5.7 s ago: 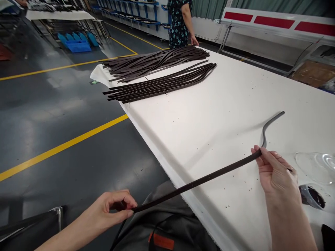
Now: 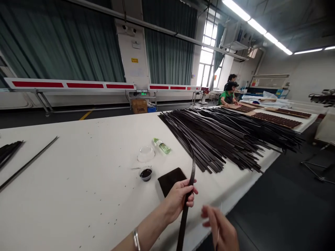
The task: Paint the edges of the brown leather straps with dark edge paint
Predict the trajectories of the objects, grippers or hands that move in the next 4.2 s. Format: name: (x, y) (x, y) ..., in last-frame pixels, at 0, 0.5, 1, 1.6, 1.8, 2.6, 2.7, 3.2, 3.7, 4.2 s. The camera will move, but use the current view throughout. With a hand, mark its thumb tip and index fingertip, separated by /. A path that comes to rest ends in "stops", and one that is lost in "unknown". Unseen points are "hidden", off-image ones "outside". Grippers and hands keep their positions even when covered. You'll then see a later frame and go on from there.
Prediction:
dark brown leather strap: (188, 195) (149, 209) (111, 205) (105, 206) (105, 205) (121, 191) (120, 191) (121, 191) (122, 191) (117, 200)
thin metal paint applicator: (219, 227) hidden hidden hidden (141, 152) (150, 167) (150, 168) (149, 169) (152, 164) (133, 186)
left hand: (198, 185)/(199, 184) outside unknown
right hand: (206, 210)/(199, 209) (185, 134)/(180, 137) (120, 117)/(124, 123) (118, 133)/(119, 137) (132, 146)/(133, 152) (146, 168)/(147, 176) (146, 169)/(147, 177) (145, 170)/(146, 178) (150, 161)/(149, 171) (134, 185)/(126, 193)

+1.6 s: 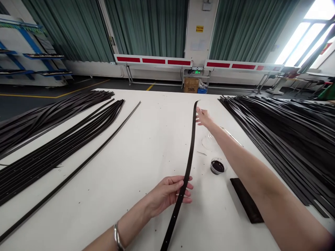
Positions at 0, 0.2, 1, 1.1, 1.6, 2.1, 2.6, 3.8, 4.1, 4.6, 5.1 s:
dark brown leather strap: (187, 178) (186, 176) (196, 168) (196, 168) (196, 169) (196, 168) (195, 176) stops
thin metal paint applicator: hidden (228, 138) (229, 158) (229, 159) (226, 159) (235, 157) (218, 174) (215, 177) stops
left hand: (186, 181)/(192, 181) (185, 175)/(191, 177) (194, 177)/(198, 176) (195, 177)/(198, 177) (195, 178)/(198, 177) (195, 178)/(197, 176) stops
right hand: (198, 106)/(198, 111) (217, 127)/(215, 133) (225, 157)/(224, 166) (224, 158)/(223, 167) (221, 158)/(221, 167) (234, 152)/(228, 162) (218, 173)/(209, 178) (211, 177)/(202, 178) stops

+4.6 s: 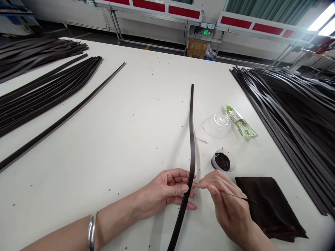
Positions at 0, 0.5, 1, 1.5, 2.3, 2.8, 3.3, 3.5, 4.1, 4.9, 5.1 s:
dark brown leather strap: (191, 177) (192, 177) (191, 177) (191, 178) (192, 180) (194, 180) (195, 166) (194, 166) (194, 166) (193, 180) (193, 180)
thin metal paint applicator: (224, 192) (224, 193) (223, 195) (223, 197) (220, 178) (228, 164) (248, 156) (241, 156) (251, 158) (231, 195) (230, 195)
left hand: (192, 188)/(196, 182) (192, 187)/(196, 180) (191, 187)/(197, 180) (191, 187)/(196, 180) (191, 191)/(193, 179) (191, 195)/(196, 189) (192, 186)/(195, 183) (192, 186)/(195, 183) (191, 186)/(195, 182) (193, 192)/(196, 186) (193, 193)/(196, 186)
right hand: (212, 188)/(199, 190) (213, 189)/(199, 190) (212, 190)/(199, 192) (212, 191)/(199, 195) (206, 175)/(210, 177) (214, 155)/(216, 152) (241, 153)/(233, 164) (234, 154)/(229, 164) (246, 154)/(235, 165) (222, 192)/(210, 196) (220, 191)/(207, 196)

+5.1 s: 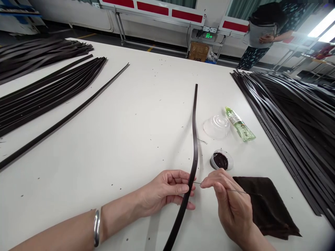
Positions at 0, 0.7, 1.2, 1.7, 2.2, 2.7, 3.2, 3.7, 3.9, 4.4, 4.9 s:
dark brown leather strap: (192, 176) (193, 176) (193, 176) (193, 176) (192, 175) (199, 179) (195, 165) (194, 166) (194, 166) (192, 171) (193, 176)
thin metal paint applicator: (226, 190) (224, 191) (223, 191) (223, 190) (236, 193) (233, 175) (241, 155) (234, 155) (246, 156) (239, 173) (228, 189)
left hand: (192, 189)/(194, 182) (192, 189)/(195, 184) (192, 188)/(196, 183) (192, 187)/(195, 183) (191, 187)/(195, 180) (195, 197)/(197, 191) (192, 184)/(194, 182) (191, 185)/(193, 182) (191, 185)/(193, 181) (192, 188)/(195, 182) (192, 190)/(194, 186)
right hand: (217, 187)/(205, 190) (214, 186)/(203, 190) (214, 188)/(201, 190) (214, 188)/(200, 190) (222, 183)/(212, 181) (221, 162)/(223, 159) (234, 153)/(227, 163) (228, 154)/(222, 163) (240, 154)/(229, 162) (236, 170)/(220, 180) (217, 187)/(205, 191)

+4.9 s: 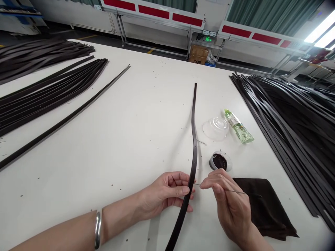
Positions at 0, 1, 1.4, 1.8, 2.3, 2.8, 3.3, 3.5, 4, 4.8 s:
dark brown leather strap: (193, 176) (193, 176) (194, 177) (193, 177) (192, 176) (198, 181) (195, 166) (194, 166) (194, 166) (193, 175)
thin metal paint applicator: (227, 190) (223, 195) (223, 194) (224, 195) (243, 191) (230, 175) (245, 157) (239, 155) (231, 154) (231, 187)
left hand: (192, 190)/(194, 187) (193, 191)/(195, 188) (193, 192)/(196, 188) (194, 191)/(196, 186) (192, 189)/(194, 184) (194, 199)/(198, 197) (191, 189)/(193, 184) stops
right hand: (216, 188)/(205, 191) (211, 189)/(201, 194) (212, 189)/(201, 194) (212, 189)/(201, 192) (225, 181)/(214, 180) (216, 167)/(220, 162) (239, 152)/(230, 161) (232, 153)/(227, 163) (227, 154)/(225, 164) (230, 183)/(215, 190)

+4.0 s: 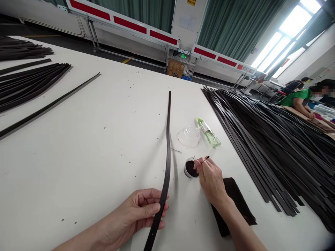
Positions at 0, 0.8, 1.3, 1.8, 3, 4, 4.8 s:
dark brown leather strap: (167, 179) (165, 189) (165, 189) (166, 189) (166, 189) (174, 190) (166, 179)
thin metal paint applicator: (202, 162) (198, 194) (193, 203) (192, 207) (191, 207) (203, 186) (205, 163)
left hand: (164, 204)/(167, 199) (164, 207)/(166, 200) (165, 207)/(166, 201) (164, 207)/(166, 202) (164, 206)/(167, 200) (165, 217)/(171, 212) (164, 205)/(166, 201)
right hand: (197, 162)/(197, 172) (198, 191)/(185, 201) (188, 202)/(174, 210) (184, 203)/(171, 210) (183, 205)/(170, 211) (185, 178)/(191, 176) (199, 162)/(197, 172)

